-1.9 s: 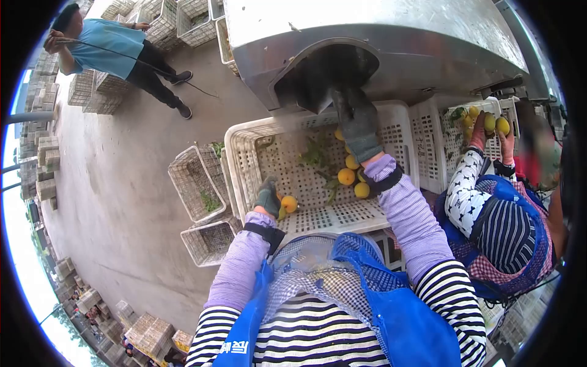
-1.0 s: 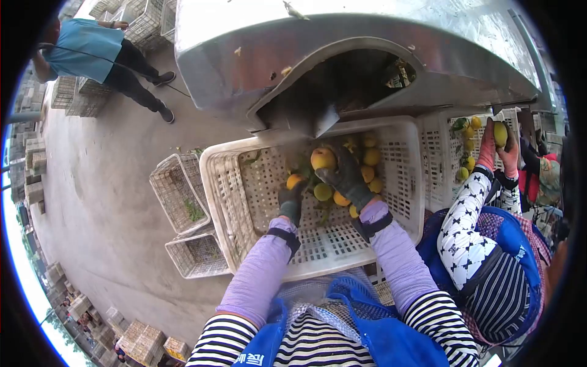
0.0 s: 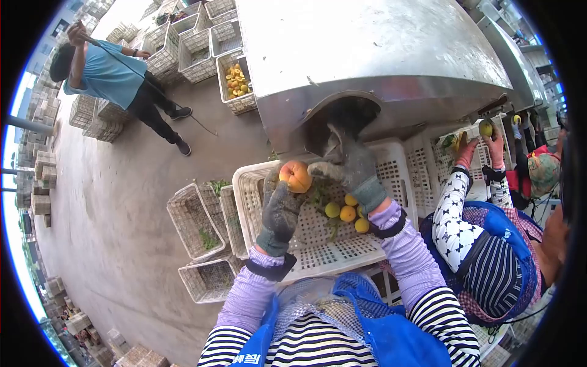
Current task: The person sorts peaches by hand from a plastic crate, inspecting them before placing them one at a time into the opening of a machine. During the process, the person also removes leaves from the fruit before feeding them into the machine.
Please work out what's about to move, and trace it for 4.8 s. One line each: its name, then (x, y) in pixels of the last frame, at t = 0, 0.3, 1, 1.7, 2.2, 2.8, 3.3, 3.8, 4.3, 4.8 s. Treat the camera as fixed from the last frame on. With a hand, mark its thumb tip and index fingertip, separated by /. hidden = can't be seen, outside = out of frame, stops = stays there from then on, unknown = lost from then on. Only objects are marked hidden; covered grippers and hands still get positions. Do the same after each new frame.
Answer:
white plastic crate: (323, 209) (323, 209) (323, 209) (323, 209) (323, 209) (323, 209) (319, 211) (308, 213) stops
orange-red peach: (294, 176) (319, 147) hidden hidden hidden hidden hidden hidden hidden hidden
green peach: (332, 210) (332, 210) (330, 210) (327, 209) (305, 187) (316, 140) hidden hidden hidden hidden
left hand: (289, 184)/(290, 165) (297, 179)/(294, 162) (339, 211)/(339, 201) (318, 191)/(311, 171) (304, 189)/(302, 172) (290, 183)/(305, 175) (242, 231)/(229, 216) (296, 208)/(276, 190) (337, 184)/(324, 177) (293, 243)/(314, 221)
right hand: (309, 161)/(326, 131) (314, 157)/(330, 133) (334, 178)/(335, 164) (330, 191)/(354, 156) (315, 147)/(336, 119) (312, 146)/(325, 121) (397, 183)/(411, 175) (366, 184)/(370, 168) (350, 194)/(357, 186) (328, 245)/(341, 205)

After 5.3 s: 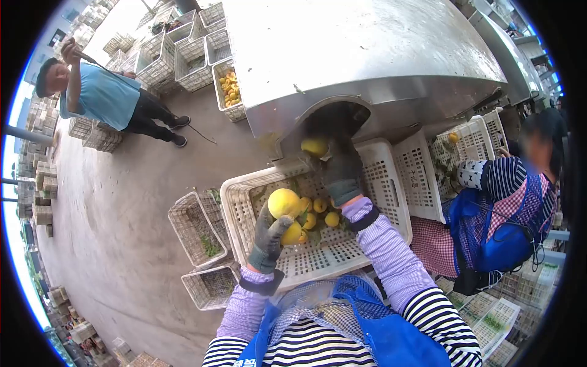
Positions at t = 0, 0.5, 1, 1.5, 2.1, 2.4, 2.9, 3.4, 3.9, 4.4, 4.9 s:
yellow peach: (283, 204) (283, 199) (316, 200) (313, 141) (318, 160) (327, 172) (327, 191) (309, 147) hidden hidden hidden
yellow peach with leaf: (291, 232) (275, 218) (298, 221) (290, 207) (306, 197) (309, 196) (300, 212) (278, 214) (277, 184) (291, 196) (307, 151)
left hand: (289, 217)/(286, 196) (297, 214)/(274, 188) (322, 217)/(297, 187) (304, 199)/(284, 177) (293, 200)/(306, 190) (291, 183)/(312, 174) (315, 200)/(312, 180) (265, 191)/(277, 186) (278, 193)/(280, 177) (281, 191)/(292, 176) (278, 190)/(281, 176)
right hand: (307, 154)/(326, 138) (297, 158)/(324, 124) (310, 220)/(329, 177) (310, 145)/(322, 134) (303, 218)/(333, 171) (317, 174)/(330, 158) (320, 214)/(335, 169) (312, 151)/(322, 137) (296, 138)/(313, 107) (300, 212)/(311, 172) (305, 162)/(320, 141)

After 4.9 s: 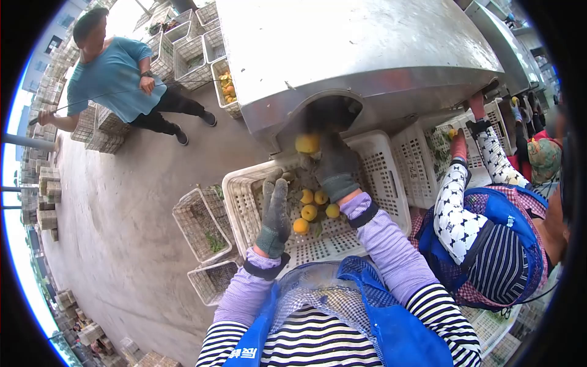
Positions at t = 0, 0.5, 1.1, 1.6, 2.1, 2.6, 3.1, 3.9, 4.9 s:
large yellow-orange peach: hidden hidden (321, 189) (353, 146) (319, 147) (286, 146) (294, 112) hidden hidden
yellow peach: hidden hidden (308, 207) (329, 167) (300, 170) (271, 170) (272, 172) (301, 149) hidden
orange peach: (300, 226) (300, 226) (307, 227) (328, 198) (302, 199) (272, 200) (272, 204) (295, 188) (297, 150)
left hand: (280, 182)/(283, 169) (320, 224)/(303, 209) (304, 203)/(311, 198) (330, 168)/(330, 158) (313, 175)/(303, 149) (278, 177)/(268, 154) (263, 175)/(269, 162) (282, 145)/(301, 144) (271, 140)/(290, 133)
right hand: (306, 154)/(319, 133) (348, 176)/(350, 173) (318, 201)/(317, 177) (359, 164)/(345, 133) (315, 169)/(323, 128) (276, 162)/(295, 129) (287, 114)/(299, 110) (295, 169)/(311, 133) (294, 171)/(302, 137)

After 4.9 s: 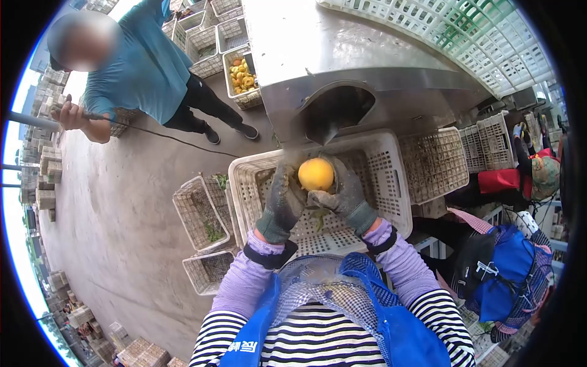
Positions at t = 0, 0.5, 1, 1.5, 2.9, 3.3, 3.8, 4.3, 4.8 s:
orange peach: (316, 174) (332, 145) (328, 99) hidden hidden hidden hidden hidden hidden
yellow peach: hidden hidden (309, 182) hidden (310, 171) (325, 181) (324, 123) hidden hidden
yellow peach: hidden hidden hidden hidden (364, 196) (362, 197) (360, 197) (359, 198) (341, 185)
left hand: (287, 163)/(308, 152) (312, 155)/(319, 144) (299, 181)/(294, 175) (315, 187)/(312, 184) (318, 180)/(308, 161) (320, 174)/(322, 163) (281, 166)/(303, 166) (341, 207)/(341, 196) (330, 196)/(330, 190)
right hand: (311, 197)/(321, 156) (323, 162)/(346, 135) (321, 107)/(335, 96) (322, 196)/(326, 181) (319, 121)/(337, 103) (323, 200)/(328, 158) (316, 127)/(329, 114) (359, 186)/(361, 183) (339, 196)/(343, 172)

